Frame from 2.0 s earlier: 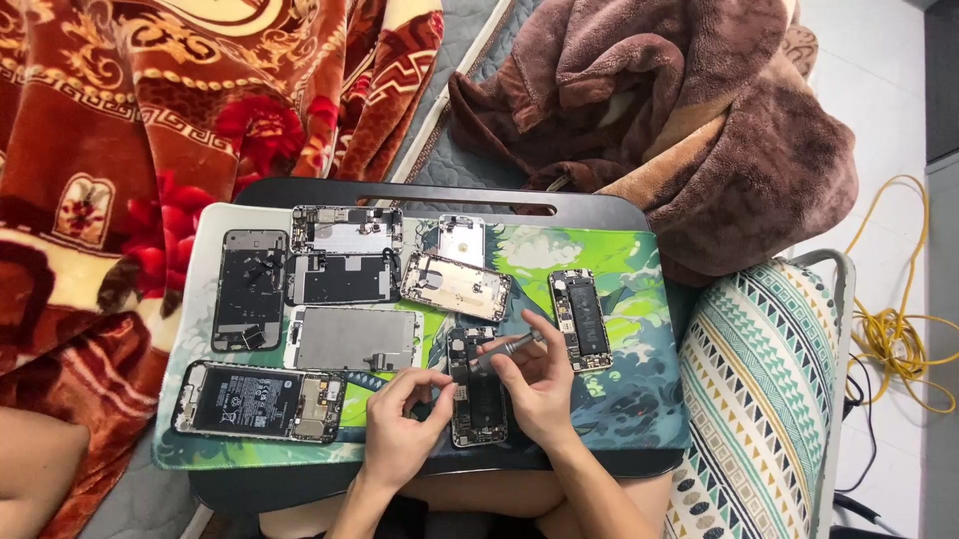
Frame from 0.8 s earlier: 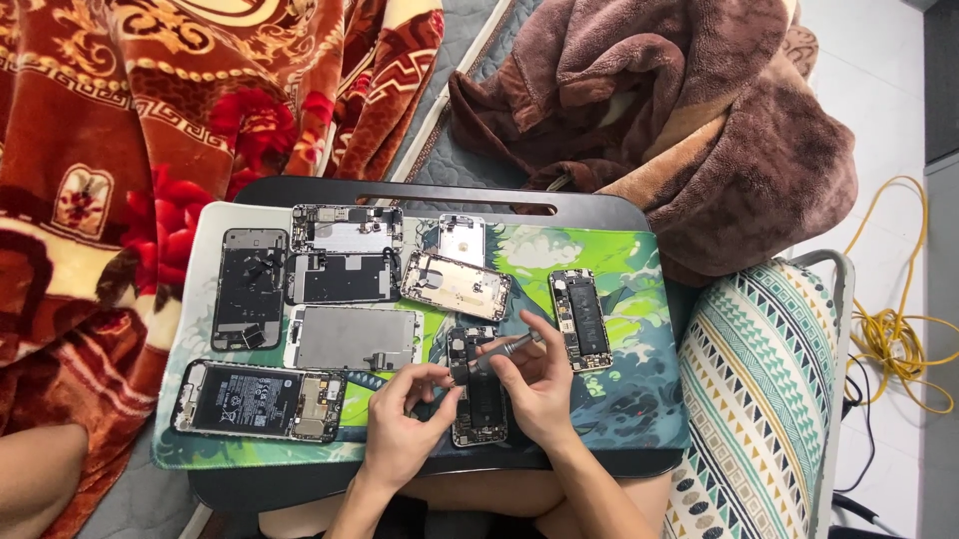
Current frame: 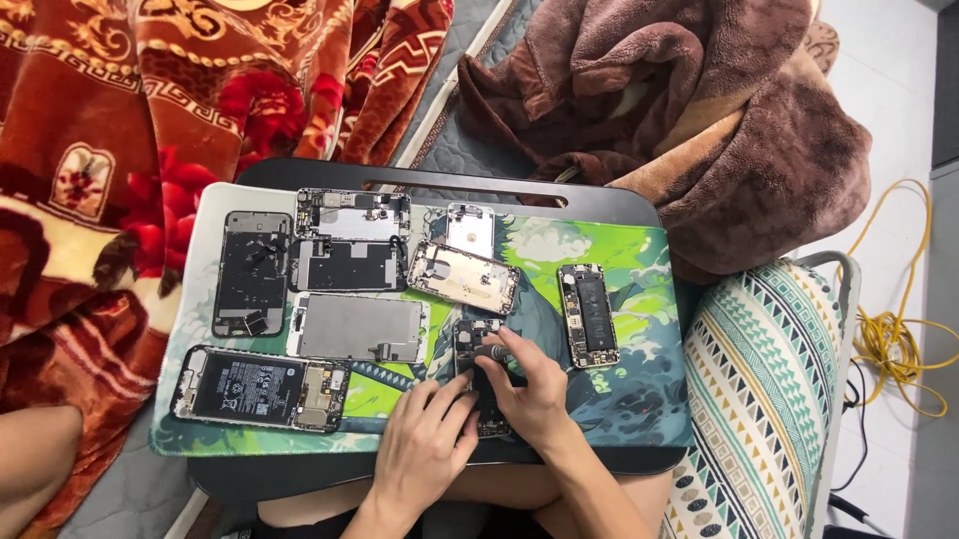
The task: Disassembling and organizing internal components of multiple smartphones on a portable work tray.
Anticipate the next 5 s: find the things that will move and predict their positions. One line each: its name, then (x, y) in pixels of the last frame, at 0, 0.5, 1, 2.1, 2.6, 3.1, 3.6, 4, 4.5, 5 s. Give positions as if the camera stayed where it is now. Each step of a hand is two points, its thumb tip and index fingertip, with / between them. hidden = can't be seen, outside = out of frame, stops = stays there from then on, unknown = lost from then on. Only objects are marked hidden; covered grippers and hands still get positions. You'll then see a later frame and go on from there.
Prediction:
small gray precision screwdriver: (493, 356) (488, 355) (482, 358) (478, 358) (471, 358) (469, 357) (470, 358) (472, 358) (479, 354) (479, 354)
right hand: (483, 359)/(504, 328) (479, 360)/(496, 329) (473, 362)/(483, 337) (472, 361)/(485, 339) (480, 371)/(479, 341) (481, 367)/(469, 340) (482, 370)/(470, 340) (484, 378)/(470, 341) (484, 369)/(478, 333) (485, 369)/(478, 331)

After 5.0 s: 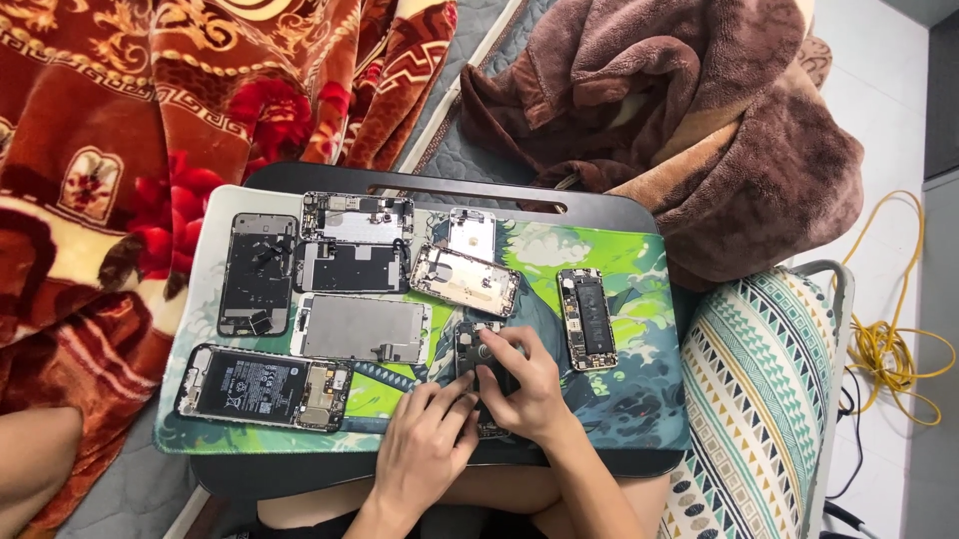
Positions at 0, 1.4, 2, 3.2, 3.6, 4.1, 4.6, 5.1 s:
small gray precision screwdriver: (481, 355) (468, 357) (523, 312) (509, 281) (509, 282) (516, 288) (499, 307) (497, 307)
left hand: (469, 418)/(472, 396) (469, 420)/(472, 394) (469, 419)/(471, 396) (467, 418)/(471, 396) (467, 418)/(471, 396) (450, 366)/(452, 348) (452, 350)/(449, 338) (448, 353)/(448, 342)
right hand: (486, 370)/(481, 332) (476, 364)/(461, 339) (521, 329)/(546, 286) (510, 292)/(534, 251) (508, 294)/(532, 251) (516, 297)/(542, 251) (502, 317)/(521, 263) (500, 319)/(519, 266)

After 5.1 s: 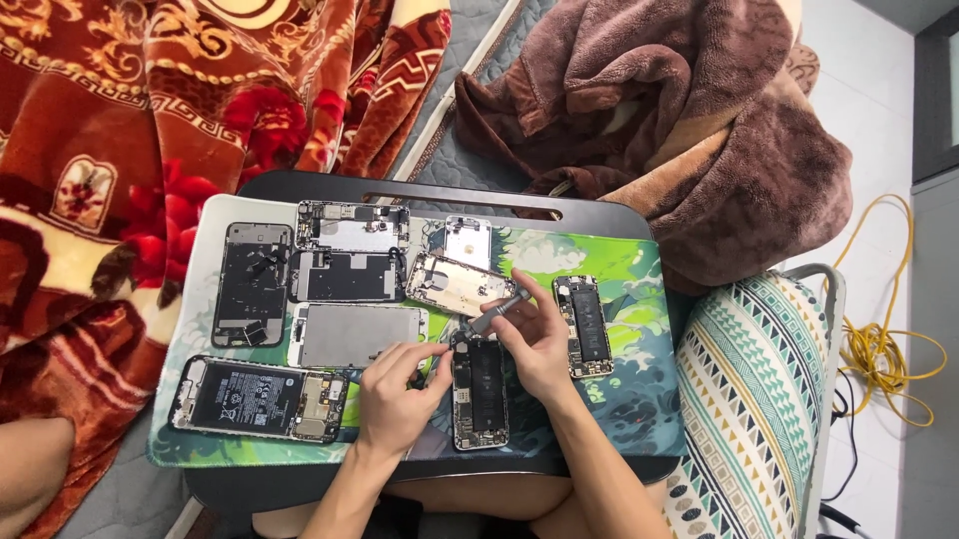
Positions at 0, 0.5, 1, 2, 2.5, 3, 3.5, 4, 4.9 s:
small gray precision screwdriver: (493, 313) (492, 313) (493, 315) (534, 366) (544, 402) (514, 415) (525, 407) (542, 395) (527, 410)
opened phone with black battery and logic board: (479, 391) (479, 391) (479, 391) (480, 385) (483, 379) stops
left hand: (443, 360)/(444, 350) (443, 360)/(444, 350) (444, 360)/(445, 350) (446, 426)/(448, 410) (463, 441)/(453, 413) (460, 433)/(453, 407) stops
right hand: (496, 326)/(514, 272) (495, 326)/(512, 273) (494, 328)/(513, 274) (531, 379)/(560, 333) (538, 418)/(579, 369) (505, 429)/(534, 398) (518, 419)/(550, 390) (538, 408)/(576, 376) (520, 418)/(550, 392)

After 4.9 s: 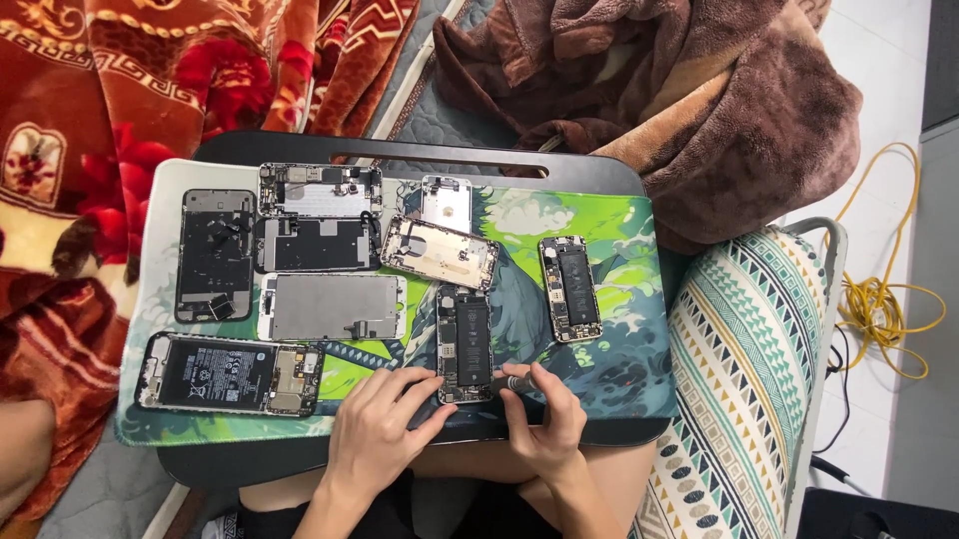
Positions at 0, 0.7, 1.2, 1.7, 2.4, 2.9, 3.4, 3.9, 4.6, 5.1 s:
small gray precision screwdriver: (512, 383) (503, 387) (501, 393) (498, 392) (498, 393) (496, 392) (524, 383) (525, 267) (490, 242) (505, 241)
right hand: (506, 392)/(535, 366) (498, 394)/(521, 376) (494, 402)/(509, 384) (502, 411)/(506, 388) (496, 401)/(508, 385) (492, 397)/(504, 383) (513, 394)/(548, 369) (516, 284)/(553, 240) (485, 255)/(520, 213) (504, 248)/(543, 216)

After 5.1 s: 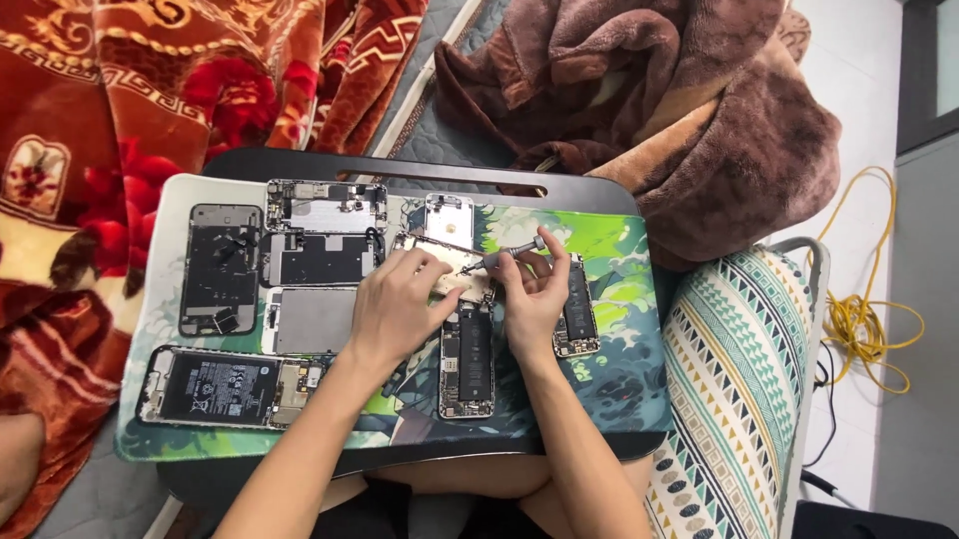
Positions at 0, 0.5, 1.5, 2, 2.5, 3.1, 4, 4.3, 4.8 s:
left hand: (458, 285)/(446, 274) (452, 274)/(448, 275) (449, 273)/(447, 274) (451, 274)/(449, 274) (459, 277)/(462, 275) stops

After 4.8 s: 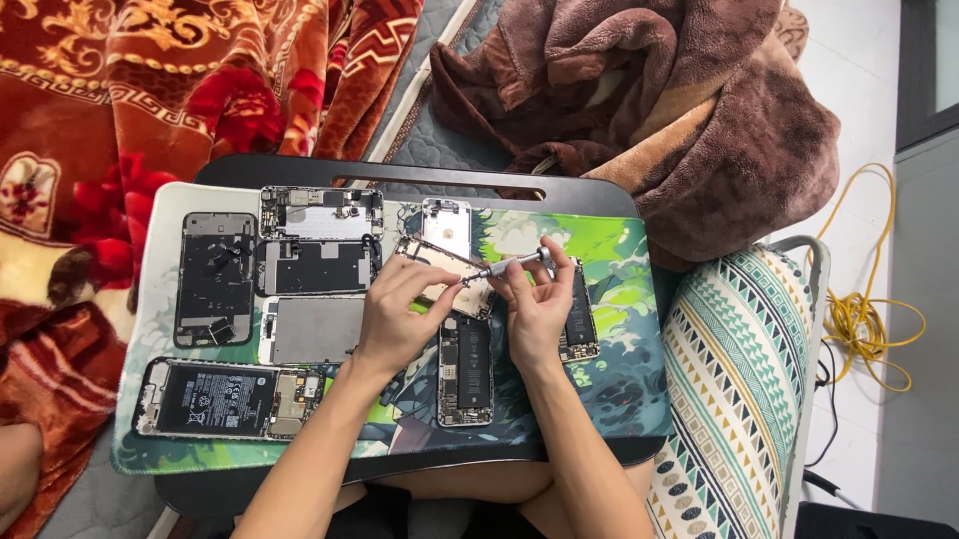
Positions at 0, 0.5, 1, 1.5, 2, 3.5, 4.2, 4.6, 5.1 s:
small gray precision screwdriver: (508, 265) (507, 264) (508, 264) (508, 264) (509, 265) (536, 295) (518, 315) stops
left hand: (457, 285)/(459, 279) (456, 285)/(459, 282) (456, 285)/(458, 281) (455, 285)/(458, 281) (456, 285)/(458, 282) (465, 441)/(455, 414) (462, 445)/(452, 423) stops
right hand: (515, 267)/(546, 241) (513, 268)/(545, 241) (515, 268)/(546, 243) (514, 267)/(546, 243) (513, 267)/(545, 241) (529, 303)/(569, 269) (511, 320)/(539, 292) (509, 321)/(531, 292) (504, 324)/(523, 297)

